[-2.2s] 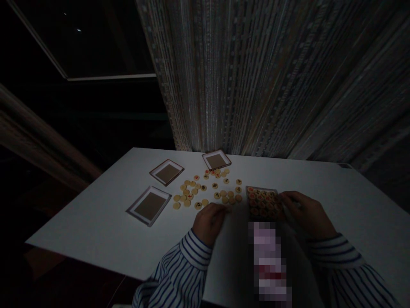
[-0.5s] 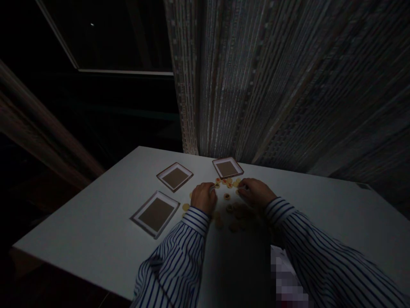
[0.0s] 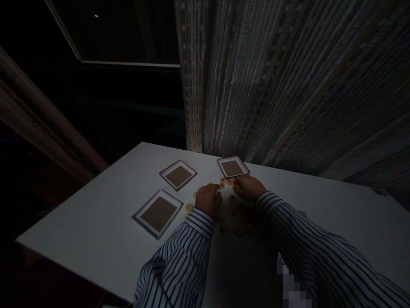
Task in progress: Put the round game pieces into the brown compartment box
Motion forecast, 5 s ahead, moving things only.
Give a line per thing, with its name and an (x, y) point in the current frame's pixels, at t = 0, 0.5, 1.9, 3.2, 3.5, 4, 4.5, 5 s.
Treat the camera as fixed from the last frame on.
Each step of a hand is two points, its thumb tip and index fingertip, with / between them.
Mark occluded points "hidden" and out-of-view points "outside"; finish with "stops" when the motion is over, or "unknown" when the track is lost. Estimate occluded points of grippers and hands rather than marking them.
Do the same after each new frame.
round wooden game piece with red character: (234, 184) (234, 183) (251, 185) (284, 208) (294, 211) (307, 206) (310, 193) (313, 192)
left hand: (217, 194)/(219, 187) (217, 193)/(219, 186) (220, 192)/(222, 186) (288, 209)/(281, 206) (302, 211)/(288, 206) (317, 207)/(303, 207) (314, 190)/(302, 190) (314, 190)/(309, 192)
right hand: (235, 187)/(235, 186) (235, 188)/(234, 186) (250, 189)/(247, 180) (281, 213)/(279, 204) (289, 215)/(285, 205) (303, 212)/(299, 202) (334, 201)/(325, 189) (327, 200)/(316, 191)

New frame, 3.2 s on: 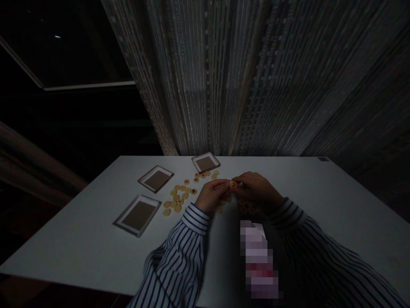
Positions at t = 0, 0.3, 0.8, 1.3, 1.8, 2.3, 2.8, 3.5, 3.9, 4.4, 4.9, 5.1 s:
round wooden game piece with red character: (233, 184) (240, 184) (250, 178) (251, 168) stops
left hand: (232, 184)/(232, 184) (240, 182)/(237, 182) (251, 177)/(248, 181) (251, 166)/(247, 168) (253, 166)/(252, 168) (252, 168)/(251, 169) (252, 170)/(250, 169) (251, 172)/(249, 168) (253, 171)/(249, 168) (254, 170)/(249, 168) (250, 170)/(248, 169) (249, 172)/(247, 169)
right hand: (231, 189)/(232, 183) (237, 189)/(237, 183) (247, 185)/(247, 178) (264, 170)/(260, 163) (262, 171)/(256, 166) (257, 178)/(250, 169) (255, 176)/(251, 172) (255, 175)/(254, 172) (255, 173)/(254, 171) (255, 174)/(254, 170) (253, 175)/(253, 172) (254, 177)/(251, 171)

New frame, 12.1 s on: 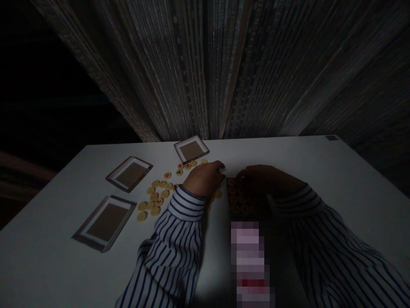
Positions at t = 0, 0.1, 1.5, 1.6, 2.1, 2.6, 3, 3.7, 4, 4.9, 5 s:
left hand: (223, 175)/(223, 168) (223, 175)/(224, 168) (227, 221)/(228, 211) (228, 221)/(229, 212) (226, 219)/(231, 212) (225, 219)/(228, 211) (211, 221)/(215, 219) (165, 230)/(168, 229) (151, 231)/(154, 227) (154, 212)/(154, 203) (155, 212)/(154, 203)
right hand: (243, 181)/(237, 180) (246, 180)/(238, 177) (269, 215)/(257, 200) (269, 215)/(256, 200) (267, 213)/(257, 198) (267, 213)/(262, 197) (275, 206)/(269, 202) (221, 208)/(219, 207) (205, 211)/(204, 212) (175, 213)/(176, 210) (175, 213)/(176, 209)

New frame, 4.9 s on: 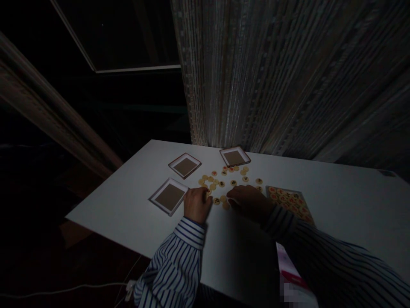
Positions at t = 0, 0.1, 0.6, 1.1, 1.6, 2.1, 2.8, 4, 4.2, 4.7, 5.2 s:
round wooden game piece with red cross-like character: (209, 193) (209, 193) (208, 192) (209, 192) (209, 191) (210, 188) (214, 190) (237, 194) (241, 195) (253, 193) (269, 188)
left hand: (209, 197)/(208, 191) (209, 197)/(208, 190) (206, 197)/(205, 190) (210, 195)/(208, 190) (210, 192)/(208, 188) (211, 190)/(208, 185) (215, 193)/(212, 187) (238, 200)/(236, 192) (243, 199)/(242, 192) (256, 197)/(254, 188) (272, 192)/(274, 184)
right hand: (231, 200)/(228, 199) (230, 200)/(228, 199) (226, 198)/(225, 196) (225, 197)/(223, 195) (225, 197)/(224, 196) (230, 198)/(227, 196) (239, 198)/(236, 198) (259, 207)/(253, 201) (265, 204)/(258, 199) (281, 190)/(273, 186) (297, 183)/(289, 180)

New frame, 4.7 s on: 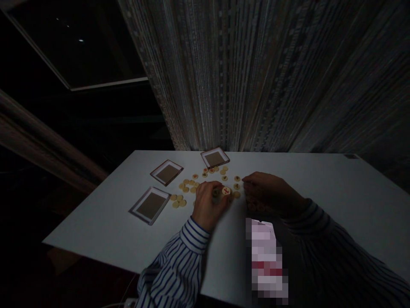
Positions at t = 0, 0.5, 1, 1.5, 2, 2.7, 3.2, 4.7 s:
round wooden game piece with red cross-like character: (226, 192) (240, 184) (253, 176) (259, 172) stops
left hand: (225, 195)/(222, 187) (239, 188)/(239, 180) (251, 180)/(251, 170) (258, 177)/(258, 168) (256, 177)/(255, 166) (257, 170)/(257, 170) (257, 169)/(258, 169) (253, 170)/(254, 170)
right hand: (246, 185)/(241, 183) (258, 177)/(254, 175) (263, 171)/(258, 173) (264, 170)/(262, 173) (262, 169)/(261, 172) (262, 169)/(259, 170) (261, 175)/(257, 171) (261, 176)/(257, 171)

